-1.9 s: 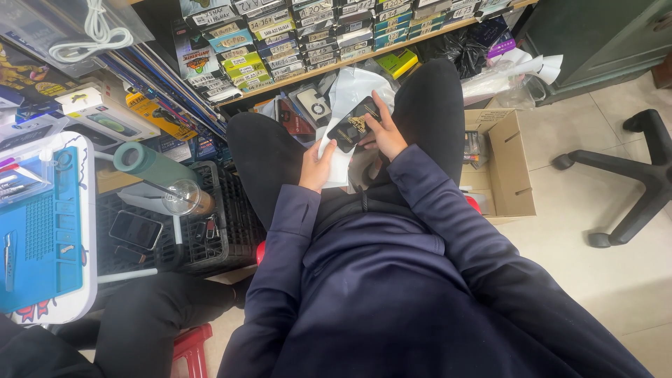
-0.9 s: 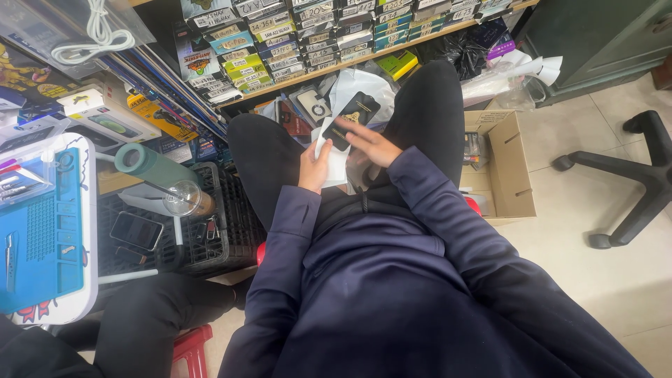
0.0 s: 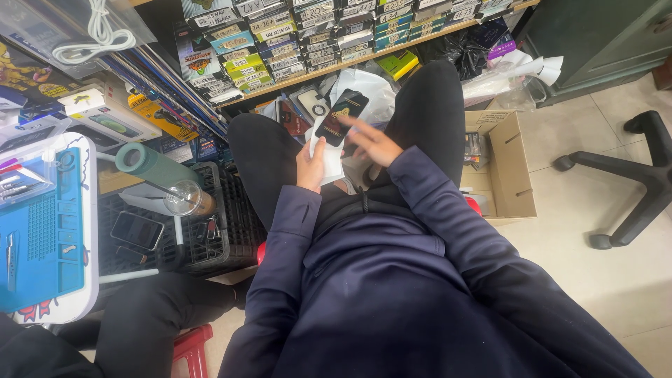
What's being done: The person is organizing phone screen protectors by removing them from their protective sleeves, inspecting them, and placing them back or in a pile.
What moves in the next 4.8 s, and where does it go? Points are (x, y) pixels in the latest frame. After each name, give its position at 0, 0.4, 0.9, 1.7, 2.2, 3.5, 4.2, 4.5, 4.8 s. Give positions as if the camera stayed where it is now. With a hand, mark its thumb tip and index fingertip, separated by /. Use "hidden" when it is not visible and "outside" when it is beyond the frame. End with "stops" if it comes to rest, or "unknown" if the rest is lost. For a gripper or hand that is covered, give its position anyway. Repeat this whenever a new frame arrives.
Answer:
black screen protector with gold logo: (341, 117) (340, 115) (358, 121) (358, 121) (350, 120) (367, 104) (357, 124) hidden hidden
white protective sleeve: (330, 158) (330, 158) (337, 166) (337, 166) (337, 164) (348, 167) (346, 169) (344, 167) (349, 154)
left hand: (334, 135)/(334, 136) (333, 135)/(333, 137) (338, 141)/(339, 142) (340, 142)/(340, 143) (337, 138)/(338, 139) (345, 143)/(344, 145) (347, 143)/(347, 145) (341, 140)/(344, 144) (330, 137)/(337, 141)
right hand: (349, 129)/(340, 116) (347, 132)/(335, 128) (340, 143)/(329, 134) (343, 139)/(331, 134) (364, 119)/(378, 103) (374, 104)/(374, 100) (361, 120)/(365, 99) (348, 133)/(345, 131) (352, 131)/(352, 119)

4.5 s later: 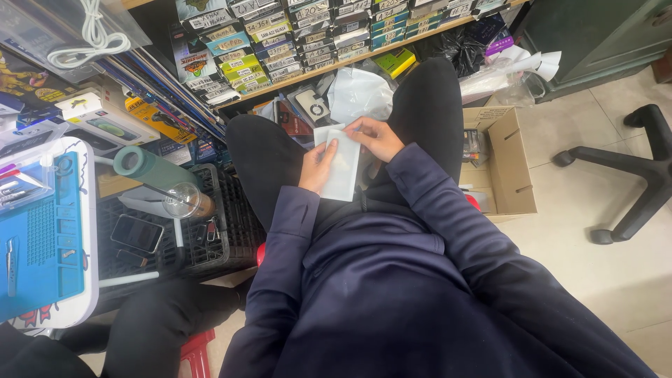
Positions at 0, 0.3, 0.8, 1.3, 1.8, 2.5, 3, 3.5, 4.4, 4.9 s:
white protective sleeve: (342, 166) (346, 154) (515, 97) (475, 194) (485, 201) stops
white protective sleeve: (321, 141) (321, 140) (334, 159) (332, 161) (333, 157) (341, 158) (345, 162) (348, 160) (335, 153) (338, 161)
black screen protector with gold logo: hidden hidden hidden hidden hidden hidden hidden (362, 122) (369, 106) (354, 118)
left hand: (339, 139)/(343, 143) (328, 136)/(336, 140) (328, 139)/(343, 146) (327, 141)/(343, 147) (330, 147)/(337, 131) (352, 147)/(348, 145) (360, 153)/(359, 158) (361, 152)/(358, 159) (343, 140)/(343, 143) (344, 139)/(345, 149)
right hand: (346, 132)/(343, 130) (350, 130)/(350, 118) (544, 102)/(542, 103) (484, 195)/(484, 192) (478, 142)/(477, 141) (357, 120)/(350, 124) (356, 124)/(353, 133) (364, 108)/(364, 115) (373, 98)/(371, 108) (357, 115)/(375, 91)

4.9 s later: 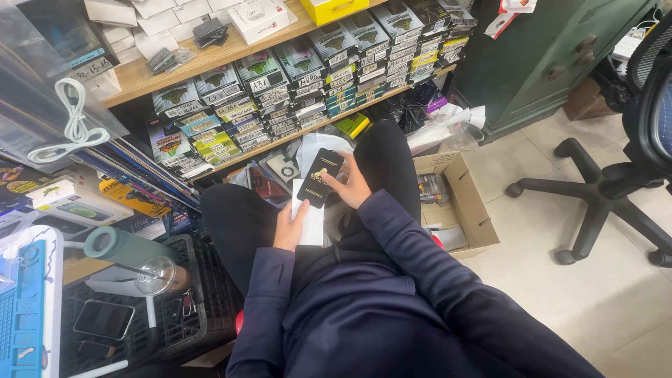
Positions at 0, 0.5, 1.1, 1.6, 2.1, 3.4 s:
right hand: (323, 174)/(336, 152) (306, 203)/(294, 193) (307, 197)/(296, 197) (307, 200)/(296, 194) (307, 197)/(297, 195) (324, 175)/(321, 156)

